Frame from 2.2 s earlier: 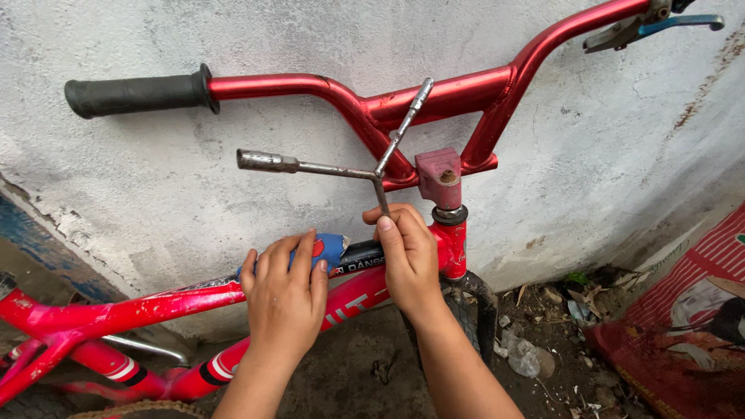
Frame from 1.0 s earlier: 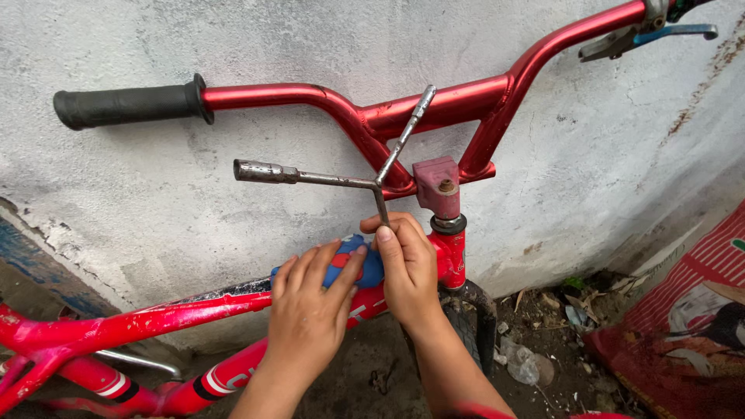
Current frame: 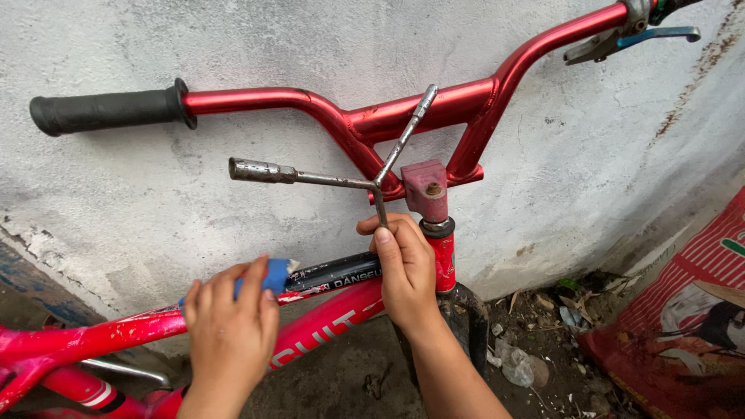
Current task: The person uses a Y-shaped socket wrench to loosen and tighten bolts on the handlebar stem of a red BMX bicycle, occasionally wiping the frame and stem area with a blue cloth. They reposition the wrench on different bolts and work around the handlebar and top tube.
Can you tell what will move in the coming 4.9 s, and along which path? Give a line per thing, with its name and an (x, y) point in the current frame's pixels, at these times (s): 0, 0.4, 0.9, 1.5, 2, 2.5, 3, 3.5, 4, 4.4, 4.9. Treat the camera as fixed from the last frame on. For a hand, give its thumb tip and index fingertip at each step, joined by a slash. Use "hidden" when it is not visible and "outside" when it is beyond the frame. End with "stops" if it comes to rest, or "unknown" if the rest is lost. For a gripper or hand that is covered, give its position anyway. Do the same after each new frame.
blue cloth with red patch: (247, 283) (286, 274) (297, 275) (338, 267) (340, 264) (340, 267) (339, 268) (327, 270) (325, 273) (325, 271) (340, 270)
left hand: (268, 294)/(262, 256) (309, 291)/(305, 250) (320, 293)/(315, 250) (377, 292)/(379, 248) (371, 294)/(381, 253) (363, 294)/(367, 250) (363, 295)/(364, 250) (342, 294)/(344, 249) (340, 294)/(340, 250) (344, 292)/(343, 249) (355, 300)/(367, 253)

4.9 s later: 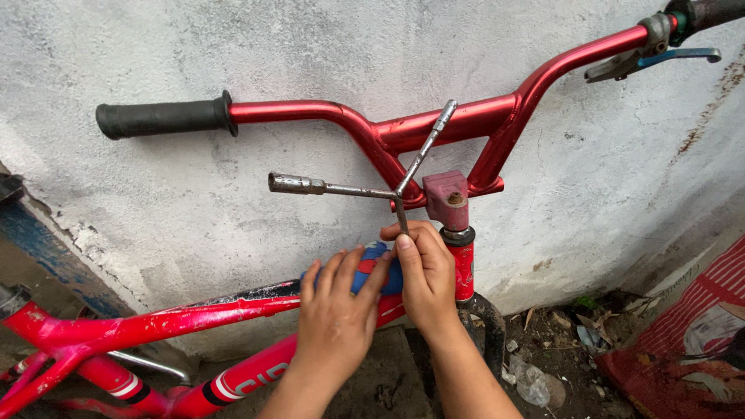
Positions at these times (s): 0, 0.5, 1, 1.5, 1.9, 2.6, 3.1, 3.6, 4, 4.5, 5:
Y-shaped metal socket wrench: (397, 196) (399, 193) (403, 192) (414, 191) (441, 188) (477, 187) (508, 183) (513, 183) stops
blue cloth with red patch: (359, 271) (289, 283) (258, 286) (322, 280) (370, 276) (405, 271) (408, 237) (445, 213) (407, 136) (406, 132) (448, 127)
left hand: (372, 301)/(385, 255) (308, 303)/(304, 259) (285, 300)/(264, 263) (344, 301)/(331, 258) (390, 299)/(388, 255) (411, 296)/(419, 253) (406, 258)/(400, 220) (445, 226)/(453, 194) (416, 160)/(421, 116) (431, 148)/(428, 102) (452, 151)/(485, 99)
right hand: (404, 236)/(388, 234) (403, 236)/(388, 235) (405, 238)/(389, 237) (417, 237)/(400, 235) (443, 236)/(422, 234) (474, 235)/(451, 233) (494, 233)/(475, 223) (501, 231)/(479, 219) (502, 233)/(478, 225) stops

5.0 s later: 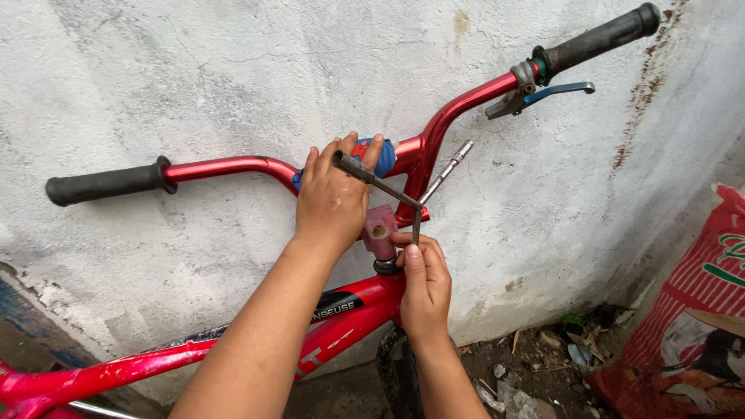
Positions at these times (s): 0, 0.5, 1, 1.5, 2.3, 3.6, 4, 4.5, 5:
Y-shaped metal socket wrench: (419, 206) (416, 207) (416, 208) (422, 210) (457, 202) (481, 201) (480, 199) (479, 199) (474, 201)
blue cloth with red patch: (355, 162) (297, 173) (272, 162) (328, 166) (396, 149) (453, 105) (423, 131) (401, 166) (415, 148)
left hand: (364, 181)/(380, 137) (318, 189)/(319, 150) (294, 181)/(289, 146) (341, 182)/(337, 150) (406, 167)/(420, 126) (455, 118)/(468, 77) (432, 154)/(444, 107) (406, 206)/(429, 175) (424, 178)/(442, 132)
right hand: (412, 248)/(394, 243) (411, 250)/(392, 244) (413, 250)/(394, 239) (421, 249)/(403, 260) (450, 241)/(425, 254) (472, 239)/(451, 255) (471, 239)/(448, 254) (470, 240)/(445, 255) (466, 240)/(442, 255)

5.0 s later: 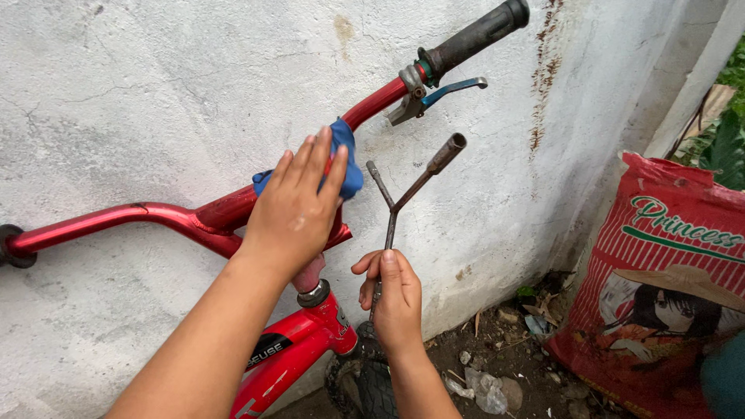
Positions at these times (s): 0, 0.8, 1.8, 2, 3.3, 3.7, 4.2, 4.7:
blue cloth with red patch: (317, 168) (345, 116) (307, 163) (294, 173) (305, 239) (318, 179) (316, 212) (328, 154)
left hand: (334, 197)/(340, 146) (350, 138)/(382, 81) (336, 185)/(327, 129) (320, 194)/(318, 147) (316, 252)/(304, 215) (319, 199)/(313, 169) (350, 233)/(346, 203) (341, 185)/(345, 159)

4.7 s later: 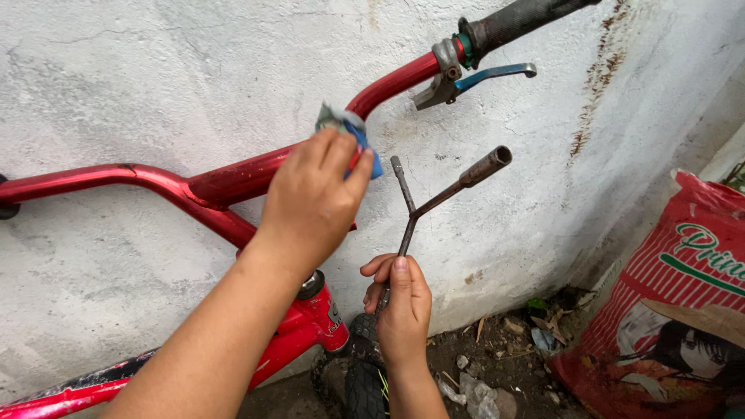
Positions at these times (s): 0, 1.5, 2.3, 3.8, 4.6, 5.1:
Y-shaped metal socket wrench: (413, 215) (386, 217) (379, 220) (380, 212) (363, 210) (335, 214)
blue cloth with red patch: (346, 143) (88, 187) (201, 236) (239, 334) (242, 336) outside
left hand: (355, 181)/(365, 152) (102, 210)/(100, 167) (237, 268)/(255, 230) (245, 351)/(251, 304) (265, 360)/(254, 298) (308, 328)/(316, 290)
right hand: (405, 262)/(380, 279) (377, 267)/(354, 285) (368, 273)/(345, 288) (366, 269)/(344, 282) (350, 269)/(335, 271) (320, 274)/(314, 267)

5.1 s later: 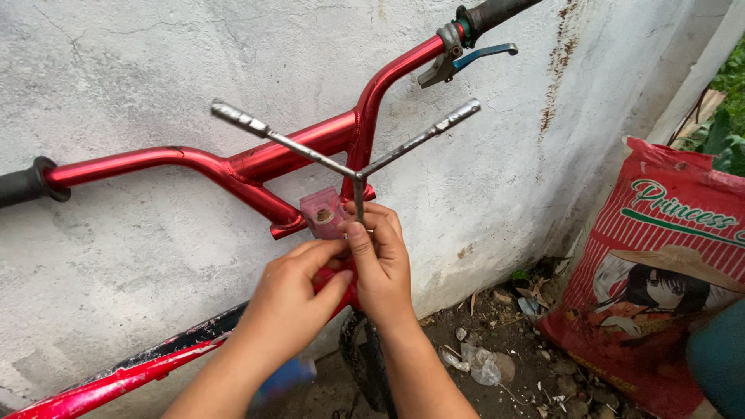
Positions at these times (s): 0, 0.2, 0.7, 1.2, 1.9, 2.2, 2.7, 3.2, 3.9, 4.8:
Y-shaped metal socket wrench: (359, 176) (346, 181) (254, 132) (255, 122) (278, 118) (277, 122) (273, 123) (263, 128) (285, 115) (286, 119)
left hand: (344, 276)/(345, 246) (359, 265)/(361, 245) (312, 213)/(313, 200) (310, 194)/(309, 187) (314, 200)/(316, 187) (312, 205)/(315, 190) (320, 206)/(312, 184) (318, 204)/(308, 189) (323, 201)/(311, 189) (324, 199)/(311, 191)
right hand: (352, 227)/(343, 225) (346, 231)/(335, 224) (351, 229)/(340, 211) (337, 242)/(337, 216) (335, 240)/(336, 212) (321, 250)/(329, 209) (314, 253)/(329, 207) stops

